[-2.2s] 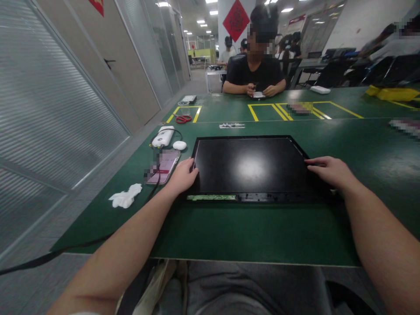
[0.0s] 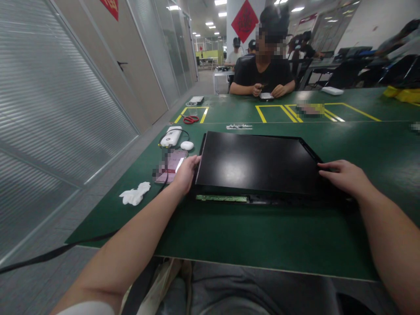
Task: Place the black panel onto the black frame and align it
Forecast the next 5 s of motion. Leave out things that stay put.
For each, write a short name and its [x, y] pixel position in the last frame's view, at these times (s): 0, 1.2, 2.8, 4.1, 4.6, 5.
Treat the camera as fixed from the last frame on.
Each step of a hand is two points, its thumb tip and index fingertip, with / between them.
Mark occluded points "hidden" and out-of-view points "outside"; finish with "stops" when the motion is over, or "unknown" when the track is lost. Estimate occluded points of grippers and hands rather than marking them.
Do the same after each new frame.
black flat panel: [259, 163] [263, 158] [337, 137] hidden hidden hidden
left hand: [202, 157]/[210, 158] [214, 166]/[209, 155] [198, 153]/[209, 148] [224, 187]/[222, 162] stops
right hand: [319, 171]/[317, 168] [323, 164]/[323, 163] [409, 153]/[411, 156] unknown

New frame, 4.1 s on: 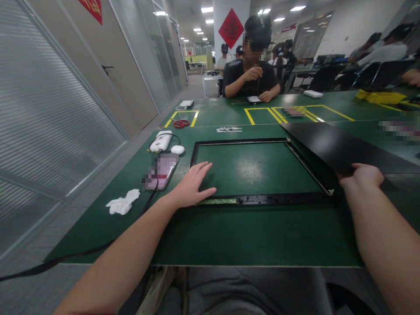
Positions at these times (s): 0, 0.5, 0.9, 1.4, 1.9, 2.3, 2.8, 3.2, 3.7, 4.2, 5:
black flat panel: hidden hidden hidden [297, 134] [255, 156] [241, 157] [243, 160] [246, 163] [249, 165] stops
left hand: [215, 189]/[213, 164] [216, 190]/[214, 166] [215, 189]/[214, 165] [200, 164]/[199, 156] [193, 163]/[195, 156] [186, 159]/[187, 151] [190, 162]/[186, 155] [194, 165]/[189, 158] [198, 168]/[192, 161] [201, 168]/[195, 162] [199, 170]/[197, 162]

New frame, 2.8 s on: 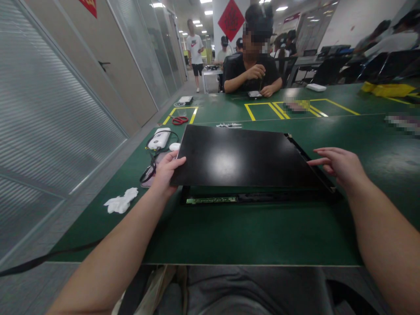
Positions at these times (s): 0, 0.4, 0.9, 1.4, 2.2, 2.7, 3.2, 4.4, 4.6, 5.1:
black flat panel: [243, 157] [246, 160] [249, 162] [251, 162] [251, 163] stops
left hand: [188, 160]/[184, 153] [192, 163]/[187, 156] [197, 165]/[191, 158] [200, 166]/[193, 160] [197, 168]/[196, 160] [199, 169]/[197, 159] [198, 169]/[196, 160] [196, 173]/[195, 167] stops
right hand: [317, 154]/[315, 152] [317, 155]/[316, 154] [318, 155]/[315, 156] [319, 157]/[315, 157] [313, 161]/[313, 160] stops

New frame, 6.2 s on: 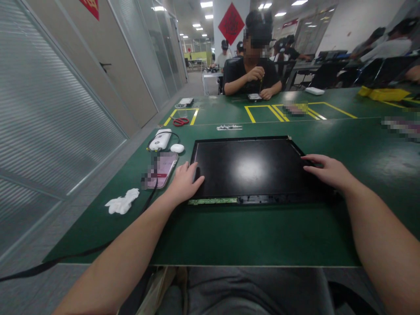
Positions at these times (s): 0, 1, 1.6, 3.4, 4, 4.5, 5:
black flat panel: [250, 167] [250, 167] [251, 164] [252, 162] [255, 155] [266, 154] [310, 138]
left hand: [202, 177]/[197, 164] [200, 175]/[199, 165] [194, 165]/[189, 156] [205, 170]/[199, 163] [199, 165]/[196, 154] [193, 158]/[196, 154] [201, 168]/[201, 163]
right hand: [303, 167]/[300, 160] [304, 166]/[301, 167] [305, 165]/[302, 163] [305, 165]/[301, 162] [315, 156]/[316, 153] [335, 149]/[312, 148] [363, 144]/[335, 132]

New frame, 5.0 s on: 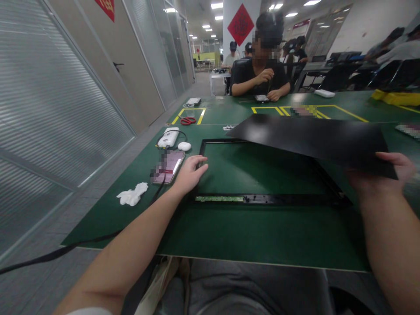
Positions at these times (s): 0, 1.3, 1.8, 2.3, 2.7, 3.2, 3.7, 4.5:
black flat panel: [318, 140] [355, 150] [358, 148] [362, 146] [365, 144] [307, 129] [264, 157] [255, 161]
left hand: [208, 166]/[208, 161] [211, 178]/[212, 169] [211, 178]/[212, 170] [211, 178]/[213, 171] [211, 178]/[213, 169] [199, 153]/[202, 150] [197, 157]/[202, 146] [200, 158]/[202, 147]
right hand: [373, 147]/[344, 135] [377, 164]/[383, 168] unknown

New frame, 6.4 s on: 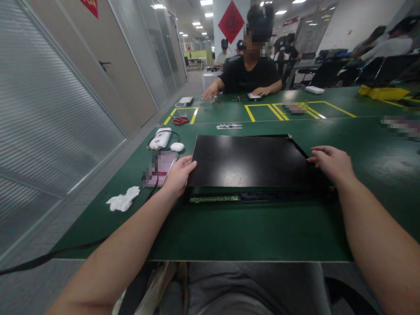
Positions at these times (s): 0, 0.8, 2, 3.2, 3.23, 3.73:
right hand: [311, 154]/[309, 152] [310, 159]/[307, 158] [311, 160]/[306, 159] [312, 167]/[304, 162] stops

